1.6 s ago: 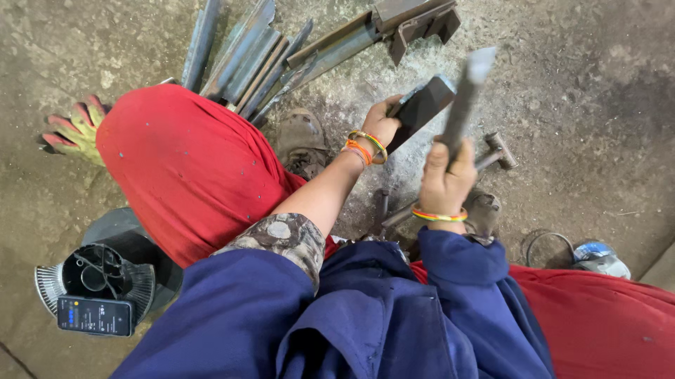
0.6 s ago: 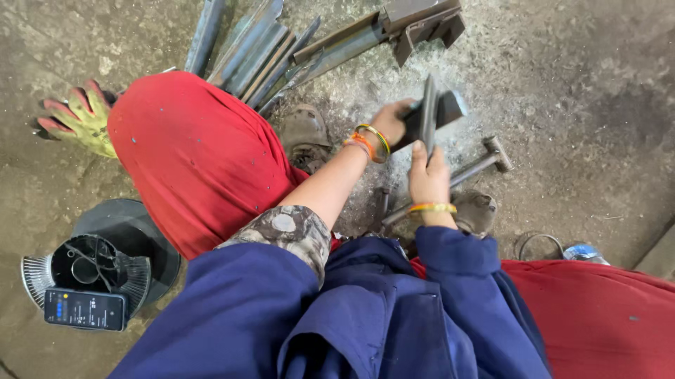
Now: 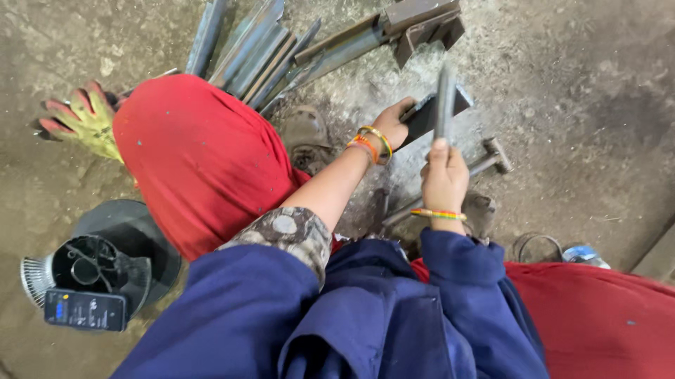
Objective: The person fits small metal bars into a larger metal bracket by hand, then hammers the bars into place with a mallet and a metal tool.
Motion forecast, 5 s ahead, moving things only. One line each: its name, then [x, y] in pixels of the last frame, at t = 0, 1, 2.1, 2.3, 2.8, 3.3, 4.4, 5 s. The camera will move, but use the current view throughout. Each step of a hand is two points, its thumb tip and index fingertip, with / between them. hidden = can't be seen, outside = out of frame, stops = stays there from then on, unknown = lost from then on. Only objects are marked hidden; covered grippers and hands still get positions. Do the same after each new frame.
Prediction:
steel chisel: [445, 107] [492, 143] [487, 169] [456, 188] [455, 192] [489, 170] [450, 191] [510, 162]
blue-grey steel angle bracket: [430, 114] [394, 149] [393, 162] stops
left hand: [410, 125]/[418, 110] [408, 151]/[412, 145] [409, 155]/[411, 152] [409, 154]/[410, 151] [407, 153]/[409, 149] [408, 154]/[410, 150] [404, 159]/[409, 148] [411, 159]/[409, 147]
right hand: [443, 141]/[435, 157] [472, 166]/[480, 173] [467, 192]/[471, 205] [451, 201]/[461, 211] [449, 201]/[454, 216] [470, 190]/[471, 203] [444, 200]/[450, 212] [477, 191]/[477, 203]

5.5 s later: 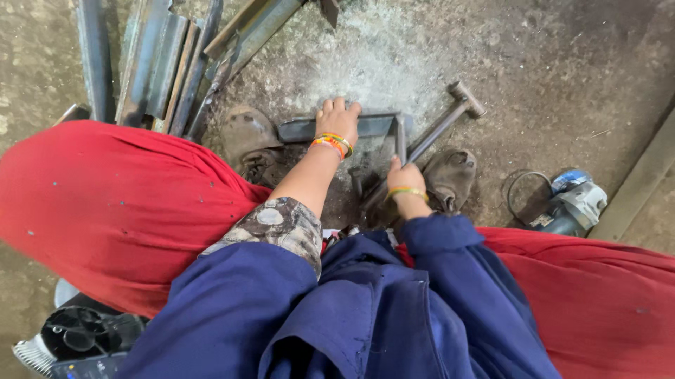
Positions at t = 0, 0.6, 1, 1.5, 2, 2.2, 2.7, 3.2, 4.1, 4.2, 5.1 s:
steel chisel: [401, 139] [401, 141] [409, 131] [406, 131] [407, 129] [397, 127] [381, 116] [382, 105] [386, 107] [384, 106] [375, 115]
blue-grey steel angle bracket: [346, 127] [345, 126] [348, 124] [355, 121] [360, 123] [363, 121] [342, 126] stops
steel-handled hammer: [427, 142] [427, 142] [427, 142] [427, 142] [427, 142] [427, 142] [427, 142] [425, 135] [510, 103] [486, 121] [422, 175]
left hand: [358, 120]/[358, 111] [359, 125]/[357, 110] [357, 128]/[357, 111] [340, 120]/[348, 111] [338, 131]/[335, 105] [358, 140]/[365, 114] [377, 127]/[380, 112] [385, 111]/[377, 97] [403, 108]/[395, 94] [401, 110]/[393, 96] [391, 117]/[385, 109]
right hand: [395, 158]/[403, 173] [398, 154]/[406, 170] [399, 151]/[408, 167] [396, 145]/[402, 160] [394, 137]/[383, 147] [386, 132]/[378, 137] [395, 113]/[380, 122] [414, 141]/[420, 150] [484, 137]/[507, 133] [475, 149]/[500, 148] [417, 186]/[438, 180]

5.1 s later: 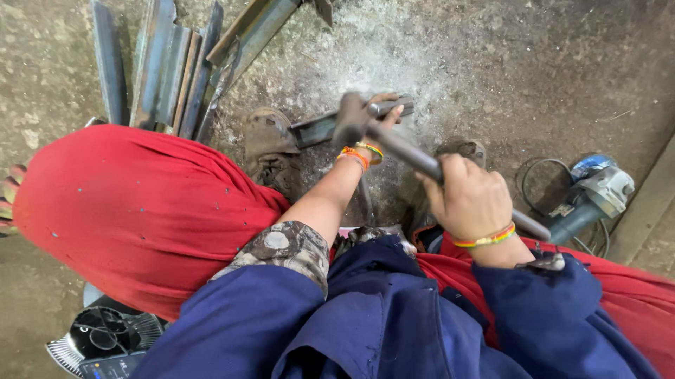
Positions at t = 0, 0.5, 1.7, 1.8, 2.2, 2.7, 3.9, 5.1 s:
steel-handled hammer: [422, 162] [425, 167] [429, 173] [427, 178] [445, 167] [430, 187] [430, 183] [440, 186]
left hand: [402, 108]/[397, 100] [396, 117]/[390, 106] [396, 122]/[389, 113] [397, 122]/[391, 112] [402, 126]/[397, 116] [406, 115]/[398, 102] [399, 116]/[391, 108] [393, 112]/[388, 104]
right hand: [426, 175]/[449, 168] [424, 178]/[444, 171] [417, 189]/[435, 174] [415, 192]/[432, 175] [432, 180]/[448, 169] [420, 195]/[441, 190] [413, 194]/[434, 182] [423, 197]/[442, 186]

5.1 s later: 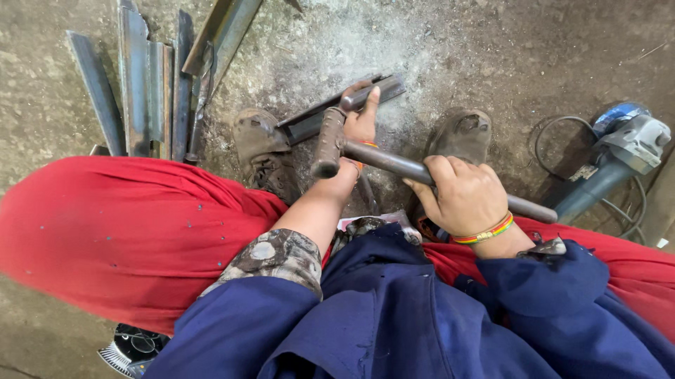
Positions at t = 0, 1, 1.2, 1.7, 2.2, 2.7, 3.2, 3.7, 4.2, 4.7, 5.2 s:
steel chisel: [371, 93] [376, 97] [379, 96] [386, 99] [387, 91] [379, 101] [386, 105] [385, 103] [389, 107] [368, 104] [369, 102]
steel-handled hammer: [416, 171] [415, 160] [419, 162] [427, 158] [433, 149] [411, 175] [415, 180] [429, 163] [418, 171] [417, 173] [410, 174]
left hand: [377, 90]/[371, 83] [384, 97]/[377, 88] [382, 98]/[380, 91] [390, 99]/[384, 95] [390, 101]/[376, 94] [387, 104]/[382, 94] [396, 107]/[392, 93] [393, 111]/[388, 96] [381, 104]/[389, 95] [374, 102]/[367, 93] [372, 101]/[365, 93]
right hand: [409, 181]/[428, 166] [407, 171]/[430, 160] [415, 170]/[439, 163] [419, 166]/[444, 163] [425, 163]/[449, 158] [405, 186]/[424, 170] [415, 188]/[435, 173] [421, 175]/[444, 168] [415, 183]/[436, 172] [411, 183]/[430, 170] [404, 184]/[423, 171]

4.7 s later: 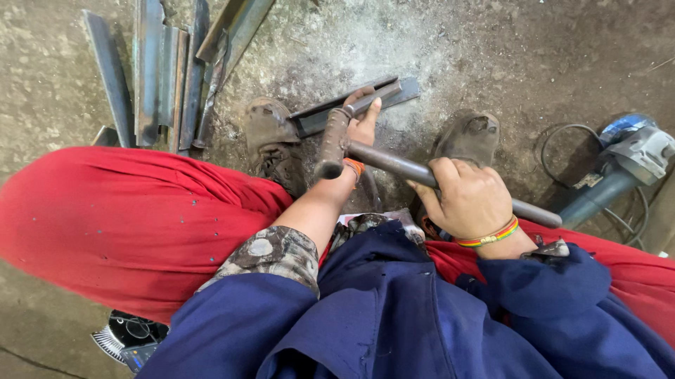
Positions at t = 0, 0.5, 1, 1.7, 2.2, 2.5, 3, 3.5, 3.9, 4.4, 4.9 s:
steel chisel: [371, 101] [372, 99] [322, 94] [324, 128] [316, 137] [308, 130] [316, 128] [337, 139] [321, 103] [330, 83] [350, 80]
blue-grey steel angle bracket: [350, 106] [350, 106] [350, 106] [338, 110] [344, 108] [345, 99] [336, 95] stops
steel-handled hammer: [420, 173] [413, 174] [472, 81] [455, 193] [444, 184] [442, 183] [428, 171] [411, 151] [461, 151] [453, 174] [420, 163]
left hand: [378, 99]/[371, 89] [376, 98]/[368, 90] [338, 88]/[334, 94] [338, 126]/[319, 92] [343, 114]/[329, 81] [339, 110]/[330, 75] [333, 113]/[331, 92] [343, 149]/[334, 141] [335, 93]/[328, 94] [321, 59]/[325, 65] [355, 67]/[353, 65]
right hand: [414, 183]/[434, 171] [406, 184]/[426, 172] [457, 92]/[463, 107] [445, 168]/[449, 177] [435, 162]/[435, 170] [434, 161]/[434, 167] [419, 142]/[421, 149] [399, 114]/[407, 125] [454, 111]/[459, 123] [447, 139]/[453, 150] [415, 130]/[413, 144]

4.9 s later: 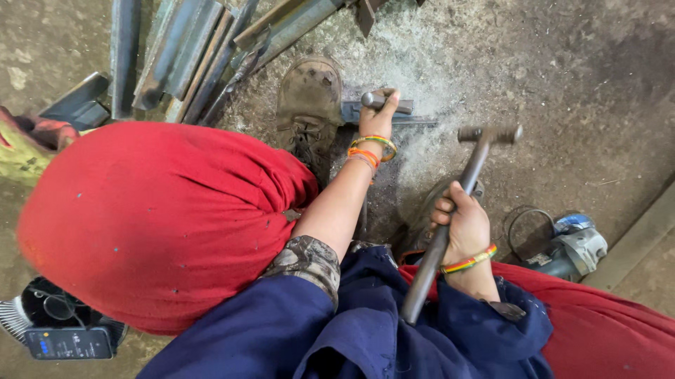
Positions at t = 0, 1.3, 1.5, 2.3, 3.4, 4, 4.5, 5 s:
steel chisel: [386, 103] [391, 115] [395, 117] [381, 109] [394, 116] [399, 120] [390, 117] [400, 121]
steel-handled hammer: [451, 211] [383, 185] [417, 179] [397, 182] [412, 174] [400, 179] [411, 183] [427, 183]
left hand: [397, 94]/[394, 91] [403, 114]/[399, 106] [404, 117]/[401, 108] [390, 107]/[387, 101] [405, 114]/[397, 111] [409, 120]/[404, 114] [400, 114]/[391, 112] [408, 123]/[397, 121]
right hand: [457, 182]/[452, 193] [386, 195]/[409, 192] [404, 185]/[428, 189] [391, 190]/[415, 193] [405, 183]/[429, 189] [398, 190]/[422, 193] [407, 193]/[428, 194] [417, 190]/[440, 198]

